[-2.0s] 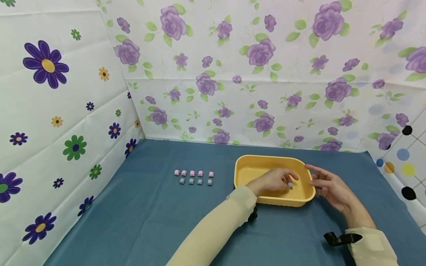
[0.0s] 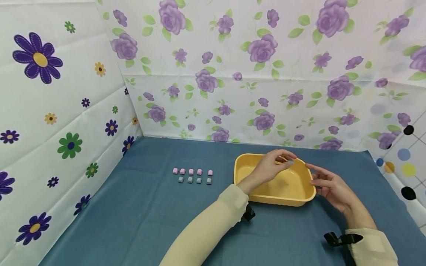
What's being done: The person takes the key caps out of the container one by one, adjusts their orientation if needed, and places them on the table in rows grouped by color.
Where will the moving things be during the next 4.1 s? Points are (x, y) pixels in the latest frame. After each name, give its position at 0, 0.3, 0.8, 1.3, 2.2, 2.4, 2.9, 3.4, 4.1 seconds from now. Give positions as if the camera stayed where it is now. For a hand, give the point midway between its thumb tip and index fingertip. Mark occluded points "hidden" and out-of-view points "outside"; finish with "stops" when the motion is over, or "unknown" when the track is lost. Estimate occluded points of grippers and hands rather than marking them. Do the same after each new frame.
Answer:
gray key cap: (290, 163) (275, 158) (235, 159) (214, 160) (195, 158) (190, 157) (179, 159) (171, 171) (172, 179)
left hand: (289, 159) (273, 156) (233, 157) (213, 158) (195, 155) (189, 155) (178, 155) (171, 167) (172, 175)

